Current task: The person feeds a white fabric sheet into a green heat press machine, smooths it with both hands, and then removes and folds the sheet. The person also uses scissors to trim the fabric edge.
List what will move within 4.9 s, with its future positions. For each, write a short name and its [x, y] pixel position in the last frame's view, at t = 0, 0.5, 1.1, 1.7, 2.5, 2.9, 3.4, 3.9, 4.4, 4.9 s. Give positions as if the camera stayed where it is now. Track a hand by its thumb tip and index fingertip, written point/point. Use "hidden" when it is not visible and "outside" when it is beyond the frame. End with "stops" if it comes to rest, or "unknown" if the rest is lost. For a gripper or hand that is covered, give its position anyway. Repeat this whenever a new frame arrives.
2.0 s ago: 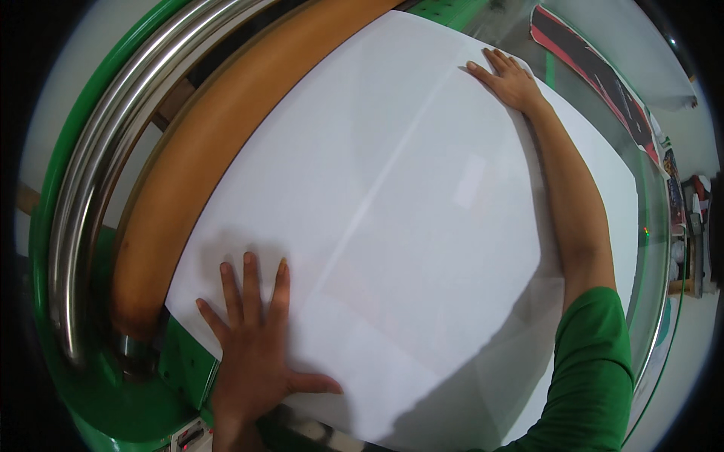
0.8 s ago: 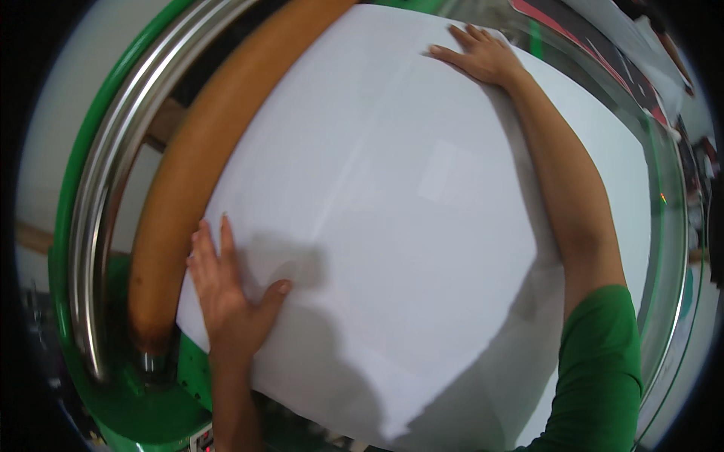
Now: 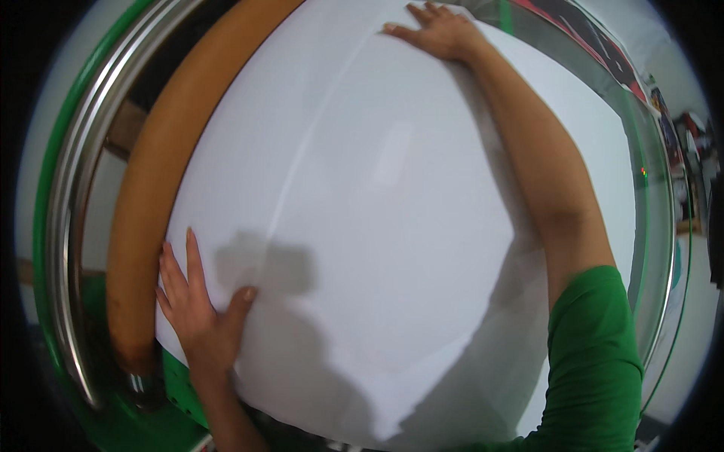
large white fabric sheet: [390, 209] [369, 230] [360, 241] [357, 247] [355, 256] [353, 254] [352, 257] [373, 235] [337, 253] [368, 239]
left hand: [249, 287]/[189, 235] [283, 317]/[201, 240] [287, 328]/[191, 244] [298, 346]/[197, 252] [320, 377]/[213, 271] [317, 381]/[216, 273] [316, 384]/[215, 273] unknown
right hand: [385, 31]/[416, 5] [421, 26]/[417, 4] [416, 31]/[403, 16] [419, 23]/[404, 11] [406, 11]/[415, 1] [403, 28]/[396, 13] [398, 16]/[412, 1] [385, 14]/outside [362, 20]/outside [376, 16]/outside

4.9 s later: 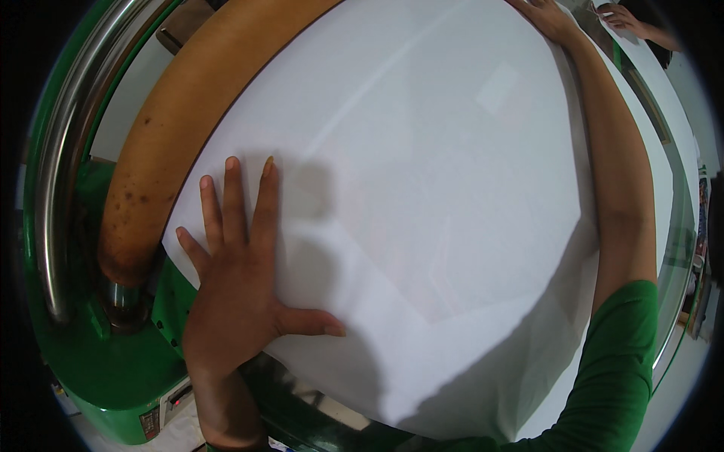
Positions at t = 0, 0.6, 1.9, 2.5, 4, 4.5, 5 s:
large white fabric sheet: [421, 201] [416, 200] [417, 184] stops

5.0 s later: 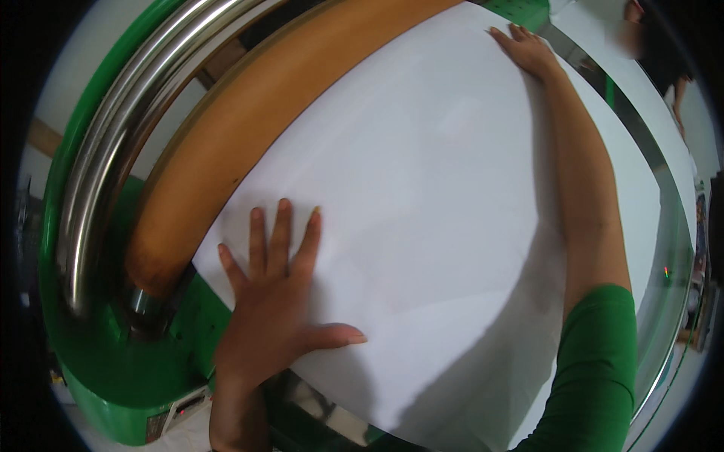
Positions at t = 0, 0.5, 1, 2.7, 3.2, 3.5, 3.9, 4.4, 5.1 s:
large white fabric sheet: [432, 217] [430, 221] [435, 226] [420, 226] [430, 224] [440, 219] [439, 219] [475, 212] [470, 218]
left hand: [366, 347]/[305, 218] [372, 366]/[315, 228] [346, 374]/[305, 233] [359, 372]/[311, 231] [371, 367]/[332, 222] [363, 381]/[312, 226] [361, 379]/[309, 225] [320, 355]/[291, 220] [305, 360]/[294, 221]
right hand: [488, 35]/[511, 22] [509, 39]/[526, 26] [513, 51]/[532, 36] [502, 56]/[513, 33] [521, 45]/[534, 28] [513, 50]/[519, 30] [510, 49]/[515, 31] [497, 32]/[526, 27] unknown

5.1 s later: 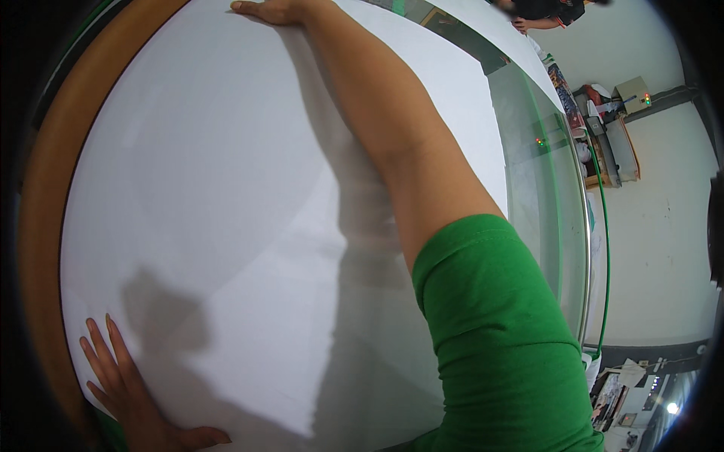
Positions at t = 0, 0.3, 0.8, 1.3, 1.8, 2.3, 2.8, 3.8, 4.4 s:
large white fabric sheet: [260, 212] [258, 211] [247, 217] [238, 239] [230, 244] [233, 251] [233, 256] [206, 247] [242, 215]
left hand: [213, 430]/[110, 319] [216, 433]/[110, 322] [213, 427]/[109, 328] [239, 403]/[120, 324] [247, 414]/[132, 329] [227, 369]/[126, 307] [247, 393]/[144, 318] [235, 395]/[142, 317] [248, 387]/[137, 304]

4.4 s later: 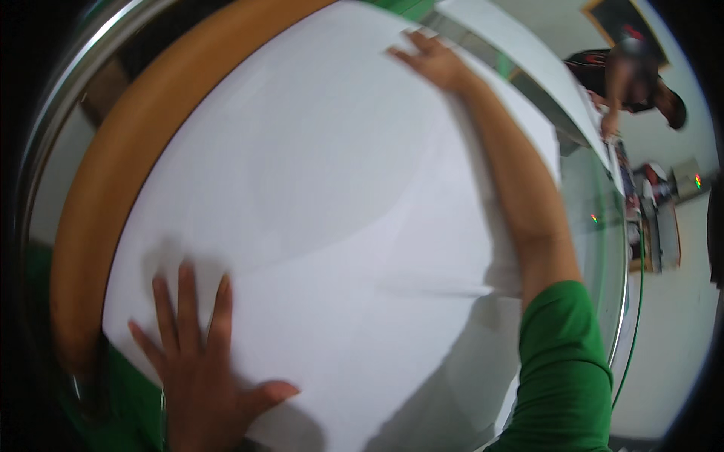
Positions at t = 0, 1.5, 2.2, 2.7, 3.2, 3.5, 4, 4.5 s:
large white fabric sheet: [337, 240] [337, 227] [335, 233] [325, 242] [315, 250] [317, 245] [315, 247] [323, 238]
left hand: [307, 389]/[213, 287] [300, 385]/[199, 279] [304, 388]/[203, 283] unknown
right hand: [394, 56]/[404, 37] [371, 57]/[392, 35] [371, 58]/[392, 35] unknown

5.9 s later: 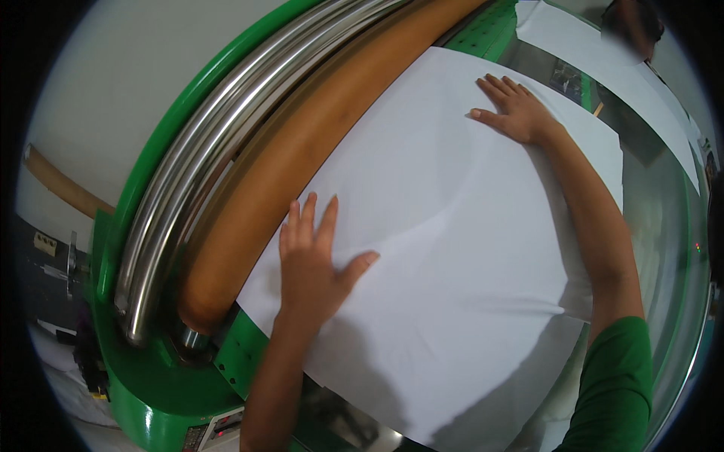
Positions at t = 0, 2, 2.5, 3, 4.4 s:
large white fabric sheet: [436, 243] [399, 271] [398, 273] [449, 249] [438, 229]
left hand: [376, 257]/[331, 202] [435, 309]/[395, 247] [444, 289]/[407, 232] [425, 314]/[383, 249] [365, 328]/[341, 260]

